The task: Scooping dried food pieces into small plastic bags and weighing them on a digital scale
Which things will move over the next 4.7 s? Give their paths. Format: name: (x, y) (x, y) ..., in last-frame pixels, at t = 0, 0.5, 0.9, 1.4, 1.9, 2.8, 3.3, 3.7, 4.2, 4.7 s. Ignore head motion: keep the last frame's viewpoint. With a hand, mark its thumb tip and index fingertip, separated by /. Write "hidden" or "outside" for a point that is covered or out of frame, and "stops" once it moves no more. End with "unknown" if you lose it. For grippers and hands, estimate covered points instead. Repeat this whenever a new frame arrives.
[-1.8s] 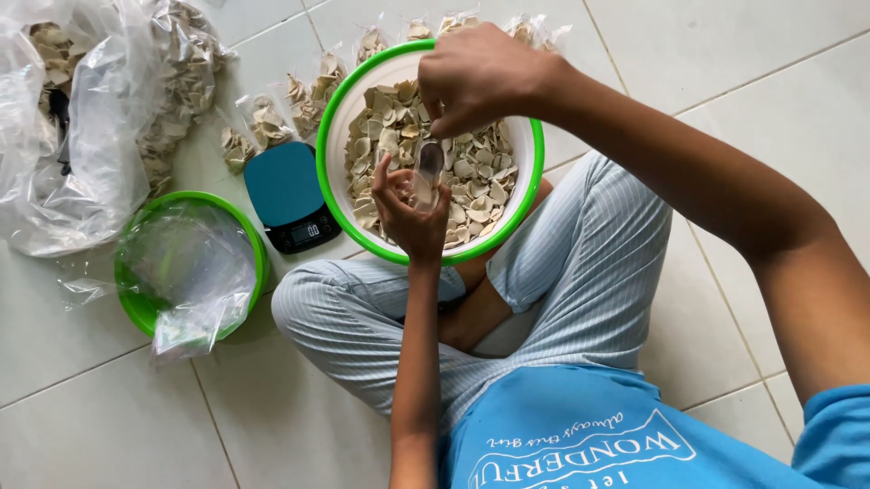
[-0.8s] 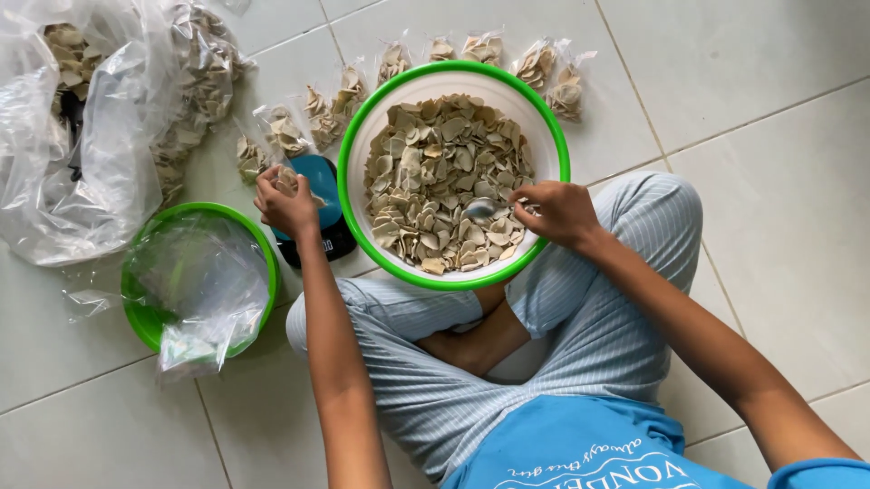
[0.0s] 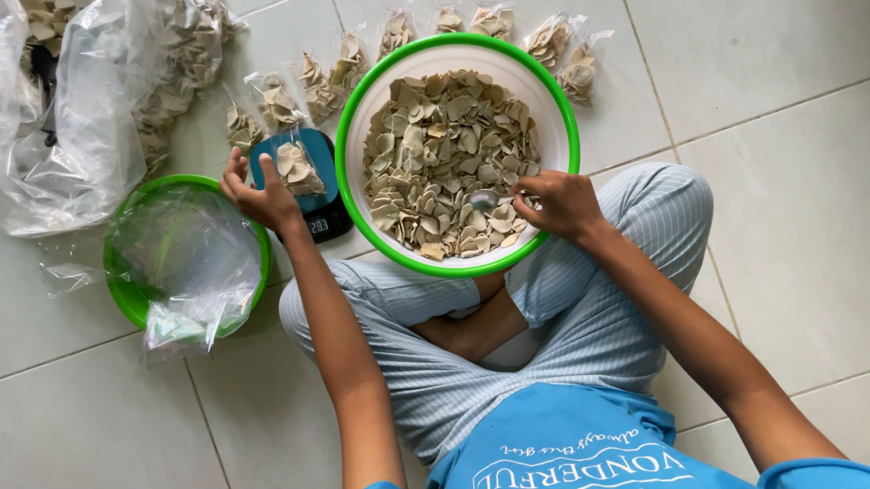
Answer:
metal spoon: (495, 200) (496, 199) (495, 199) (493, 178) (503, 206) (492, 204) (488, 212) (491, 205) (488, 179) (479, 203)
small clear plastic bag: (296, 166) (296, 166) (296, 166) (297, 159) (259, 149) (384, 202) (397, 206) (400, 207) (404, 204) (408, 204)
left hand: (265, 156)/(237, 150) (251, 167)/(238, 154) (261, 163)/(247, 153) (316, 180)/(282, 171) (290, 162)/(243, 157) (413, 192)/(368, 200) (422, 204)/(381, 193) (427, 203)/(388, 192) (427, 209)/(389, 193) (432, 211)/(396, 195)
right hand: (515, 197)/(518, 197) (514, 198)/(517, 199) (514, 197)/(516, 197) (514, 180)/(504, 178) (520, 151)/(514, 186) (481, 145)/(491, 170) (486, 141)/(487, 180) (493, 144)/(491, 180) (522, 83)/(511, 128) (472, 144)/(481, 184)

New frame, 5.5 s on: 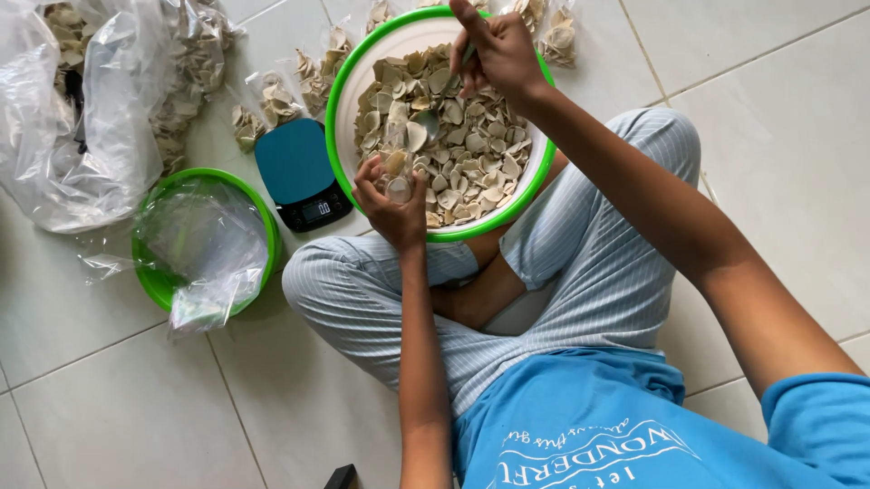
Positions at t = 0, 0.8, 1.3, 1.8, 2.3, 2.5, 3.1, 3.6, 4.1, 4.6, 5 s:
metal spoon: (438, 109) (512, 153) (513, 152) (519, 153) (521, 162) (519, 161) (511, 166) (511, 166) (511, 156) (524, 153) (521, 149)
small clear plastic bag: (396, 171) (294, 149) (293, 159) (299, 163) (299, 164) (299, 164) (299, 164) (299, 164) (298, 160) (287, 24) outside
left hand: (415, 173)/(380, 161) (313, 146)/(274, 148) (310, 166)/(279, 165) (289, 167)/(257, 175) (270, 208)/(262, 205) (267, 219)/(264, 206) (233, 261)/(258, 255) (248, 206)/(259, 198) (306, 164)/(286, 160) (288, 29)/(278, 41) outside
right hand: (456, 8)/(450, 71) (531, 82)/(532, 133) (526, 99)/(530, 141) (528, 95)/(533, 140) (525, 99)/(533, 143) (526, 101)/(532, 144) (522, 104)/(525, 146) (527, 103)/(527, 144) (520, 106)/(524, 145) (521, 115)/(527, 150) (522, 113)/(527, 150)

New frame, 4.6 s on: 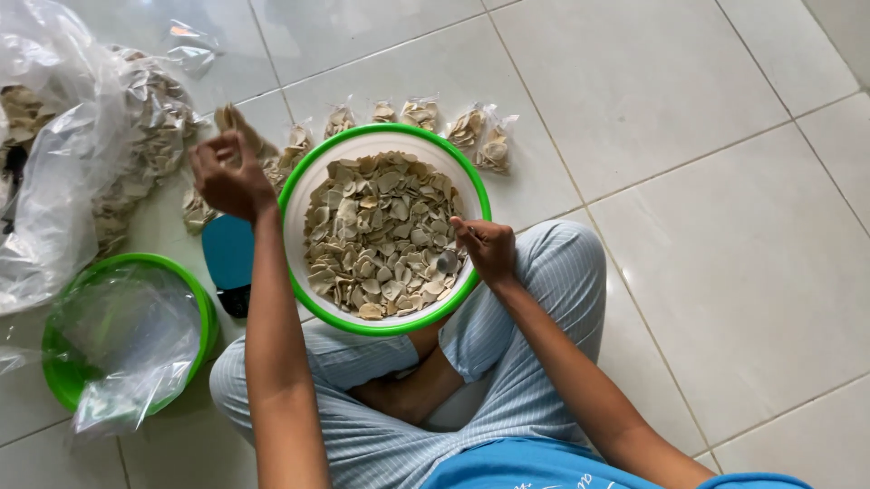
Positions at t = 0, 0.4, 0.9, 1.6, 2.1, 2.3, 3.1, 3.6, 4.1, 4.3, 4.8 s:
metal spoon: (453, 255) (448, 253) (444, 257) (437, 263) (440, 258) (449, 253) (439, 270) stops
small clear plastic bag: (241, 133) (507, 82) (519, 158) (514, 163) stops
small clear plastic bag: hidden hidden hidden hidden hidden (167, 303) (170, 272) (405, 367) (422, 382) (401, 355) (384, 345)
left hand: (243, 135)/(231, 144) (501, 72)/(495, 73) (523, 159)/(522, 153) (221, 184)/(224, 176) (130, 308)/(118, 293) (181, 307)/(151, 290) (155, 270)/(146, 271) (405, 361)/(411, 359) (396, 333)/(399, 330) (425, 339)/(431, 334) (350, 328)/(356, 345)
right hand: (451, 220)/(458, 249) (454, 217)/(460, 248) (463, 239)/(466, 247) (433, 232)/(436, 259) (444, 230)/(447, 253) (455, 225)/(456, 247) (445, 285)/(449, 302) (401, 369)/(402, 351) (494, 319)/(426, 362) (478, 318)/(398, 361) (371, 397)/(356, 341)

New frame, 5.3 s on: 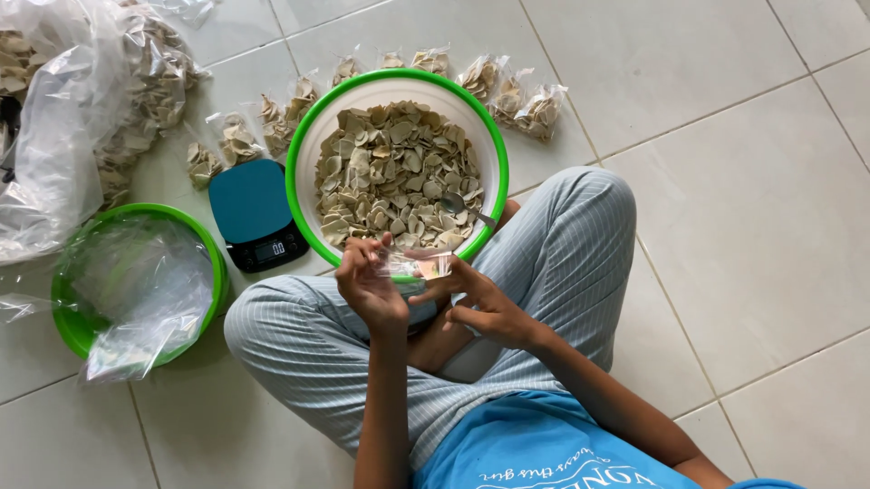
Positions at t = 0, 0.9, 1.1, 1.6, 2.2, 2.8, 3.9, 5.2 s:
metal spoon: (466, 209) (461, 203) (463, 202) (441, 222) (438, 227) (424, 172) (431, 185) (410, 169)
small clear plastic bag: (412, 265) (338, 259) (342, 264) (349, 260) (341, 253) (334, 222) (347, 205) (365, 204)
left hand: (345, 253)/(365, 277) (309, 256)/(320, 272) (309, 258)/(323, 273) (317, 253)/(330, 269) (312, 251)/(321, 263) (310, 230)/(319, 240) (330, 211)/(341, 220) (342, 211)/(352, 218)
right hand: (441, 310)/(429, 244) (481, 209)/(484, 207) (475, 197)/(475, 200) (450, 219)/(457, 218) (449, 221)/(452, 220) (442, 159)/(451, 164) (457, 173)/(454, 176) (431, 150)/(435, 156)

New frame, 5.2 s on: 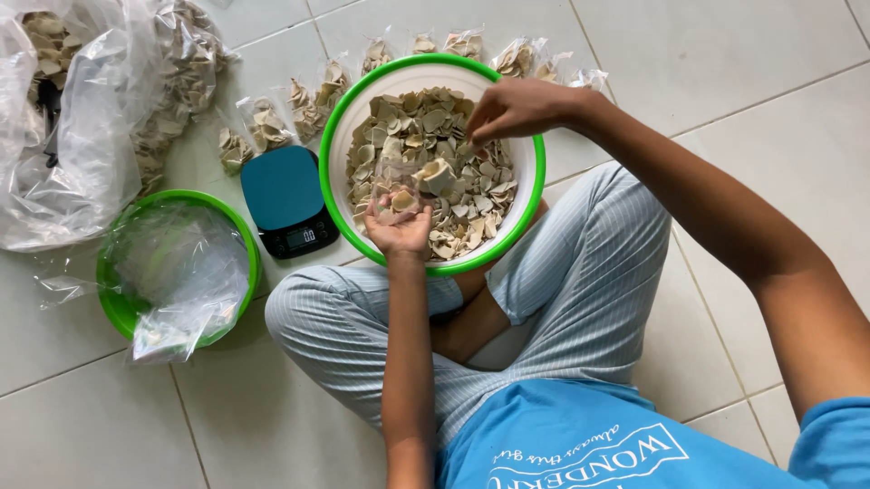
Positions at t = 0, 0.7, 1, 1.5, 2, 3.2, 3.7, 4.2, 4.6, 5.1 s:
metal spoon: (449, 163) (478, 177) (488, 201) (483, 209) (467, 152) (480, 219) (480, 191) (432, 139) (446, 120) (469, 188)
small clear plastic bag: (396, 194) (379, 173) (375, 158) (376, 172) (396, 176) (387, 177) (395, 180) (416, 172) (402, 178) (382, 171)
left hand: (372, 202)/(383, 208) (380, 201)/(370, 183) (375, 195)/(370, 182) (378, 194)/(367, 182) (399, 203)/(387, 202) (409, 198)/(385, 182) (413, 198)/(388, 187) (433, 202)/(408, 179) (415, 193)/(388, 177) (402, 186)/(377, 173)
right hand: (470, 143)/(472, 149) (505, 170)/(505, 172) (506, 194)/(507, 197) (495, 201)/(499, 207) (485, 121)/(488, 134) (487, 202)/(497, 212) (498, 170)/(508, 188) (467, 128)/(473, 129) (492, 126)/(490, 131) (495, 187)/(494, 188)

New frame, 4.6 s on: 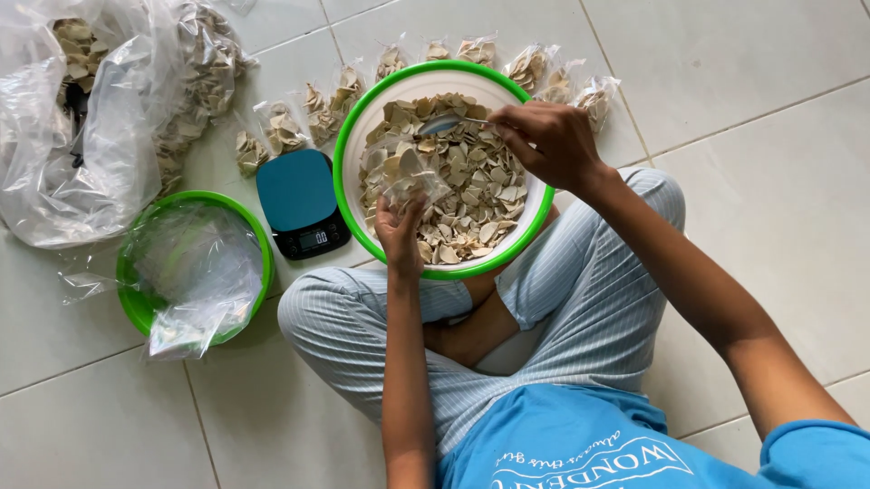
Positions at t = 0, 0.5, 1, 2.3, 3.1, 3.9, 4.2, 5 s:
metal spoon: (455, 122) (477, 191) (476, 195) (475, 192) (475, 193) (479, 195) (477, 215) (477, 184)
small clear plastic bag: (411, 179) (391, 172) (278, 163) (295, 184) (293, 174) (283, 157) (368, 193) (402, 210)
left hand: (424, 195)/(397, 179) (410, 188)/(386, 175) (290, 169)/(273, 168) (250, 191)/(235, 172) (316, 177)/(261, 182) (312, 166)/(255, 169) (405, 191)/(336, 185) (431, 214)/(374, 204)
right hand: (501, 129)/(499, 134) (503, 190)/(502, 190) (501, 192)/(497, 189) (501, 189)/(497, 185) (501, 191)/(498, 188) (495, 193)/(496, 192) (489, 211)/(485, 209) (493, 167)/(499, 169)

